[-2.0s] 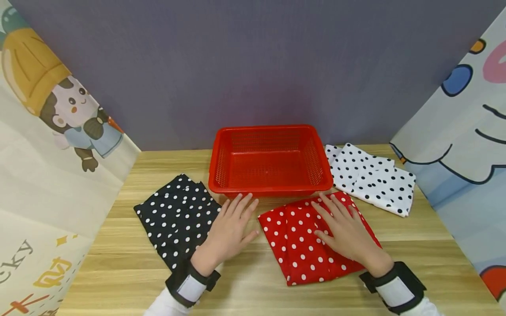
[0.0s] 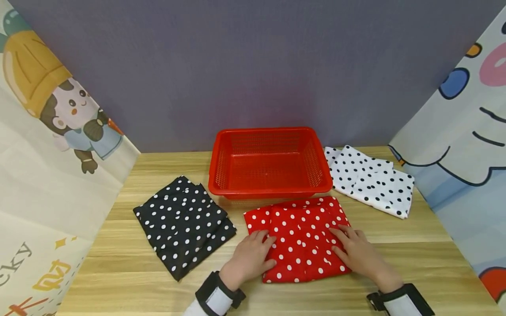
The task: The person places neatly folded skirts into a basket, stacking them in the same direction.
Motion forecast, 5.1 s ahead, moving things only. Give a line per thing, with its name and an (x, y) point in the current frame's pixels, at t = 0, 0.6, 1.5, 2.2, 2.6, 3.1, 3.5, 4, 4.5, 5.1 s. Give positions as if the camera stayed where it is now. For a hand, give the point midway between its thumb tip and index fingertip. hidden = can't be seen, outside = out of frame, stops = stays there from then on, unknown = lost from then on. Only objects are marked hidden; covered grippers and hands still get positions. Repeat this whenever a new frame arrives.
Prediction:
red polka-dot skirt: (299, 240) (285, 240) (272, 238) (273, 238) (274, 238) (274, 238) (274, 238) stops
left hand: (277, 253) (262, 253) (246, 247) (239, 235) (237, 229) (237, 230) (237, 232) (241, 233) (239, 232) (238, 238)
right hand: (335, 243) (322, 243) (307, 246) (312, 230) (315, 225) (316, 226) (316, 228) (316, 228) (317, 229) (321, 233)

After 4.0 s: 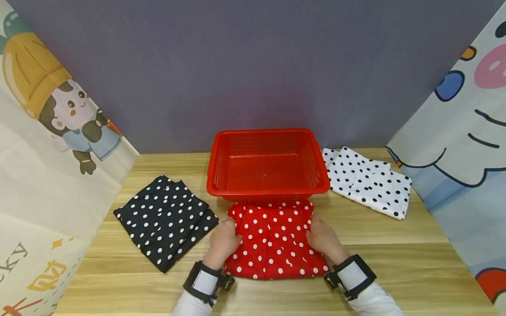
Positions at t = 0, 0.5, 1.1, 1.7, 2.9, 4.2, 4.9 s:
red polka-dot skirt: (272, 239) (273, 241) (274, 241) (274, 238) (273, 200) (269, 167) (269, 156)
left hand: (238, 234) (236, 233) (235, 238) (234, 236) (234, 197) (234, 159) (236, 148)
right hand: (313, 229) (314, 230) (318, 234) (321, 230) (315, 188) (310, 154) (307, 144)

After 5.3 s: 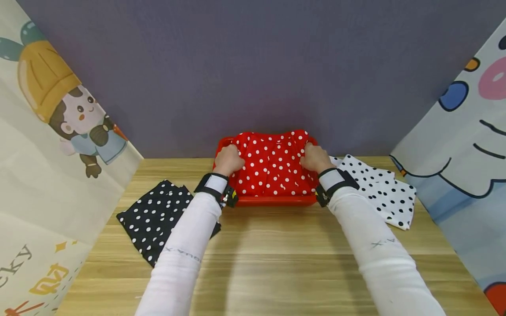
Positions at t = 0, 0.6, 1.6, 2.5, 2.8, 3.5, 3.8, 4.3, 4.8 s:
red polka-dot skirt: (272, 164) (271, 169) (272, 173) (270, 177) stops
left hand: (241, 161) (243, 166) (247, 166) (243, 172) (242, 173) (236, 186) (238, 201) (234, 222) (229, 227)
right hand: (308, 154) (304, 165) (297, 173) (295, 168) (298, 171) (309, 192) (308, 201) (304, 224) (294, 229)

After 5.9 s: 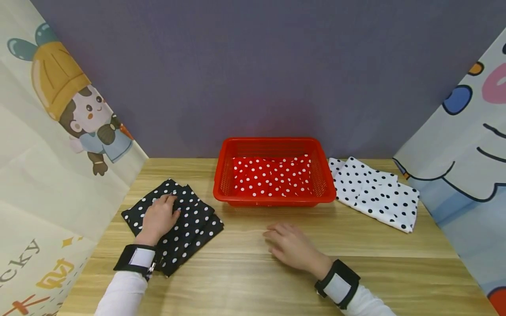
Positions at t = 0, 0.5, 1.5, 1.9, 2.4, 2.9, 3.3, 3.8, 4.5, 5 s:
black polka-dot skirt: (172, 226) (172, 226) (186, 238) (200, 246) (215, 251) (225, 252) (237, 252) (253, 253) (271, 252) (277, 250)
left hand: (175, 206) (163, 204) (172, 221) (181, 231) (193, 241) (199, 243) (209, 248) (224, 253) (241, 257) (249, 259)
right hand: (268, 245) (265, 247) (262, 250) (255, 252) (246, 256) (256, 255) (270, 254) (286, 252) (302, 246) (308, 245)

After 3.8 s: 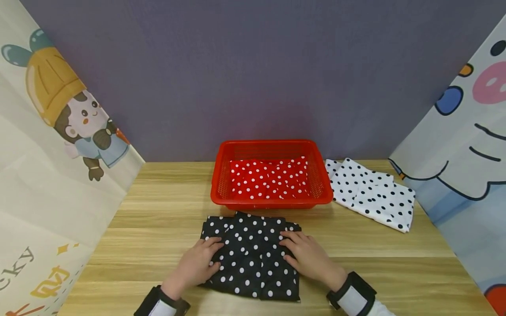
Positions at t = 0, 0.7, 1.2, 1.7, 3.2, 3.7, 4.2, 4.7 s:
black polka-dot skirt: (251, 255) (269, 253) (275, 252) stops
left hand: (222, 257) (240, 260) (247, 262) (246, 252) (237, 244) (240, 245) (238, 249) (237, 251)
right hand: (284, 254) (300, 248) (306, 246) (307, 242) (319, 242) stops

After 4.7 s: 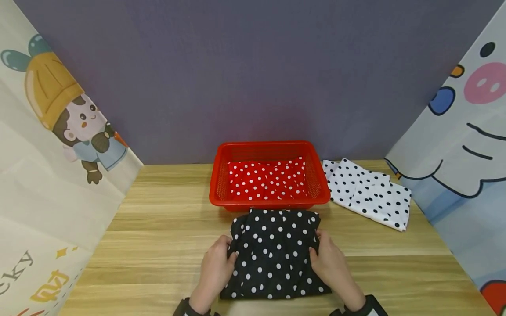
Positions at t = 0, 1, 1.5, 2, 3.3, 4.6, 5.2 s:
black polka-dot skirt: (275, 254) (275, 228) (272, 211) (271, 198) (270, 167) (271, 175) (269, 178)
left hand: (236, 251) (234, 226) (234, 209) (233, 193) (236, 160) (241, 170) (241, 174)
right hand: (319, 242) (320, 219) (315, 201) (313, 185) (307, 153) (304, 161) (302, 167)

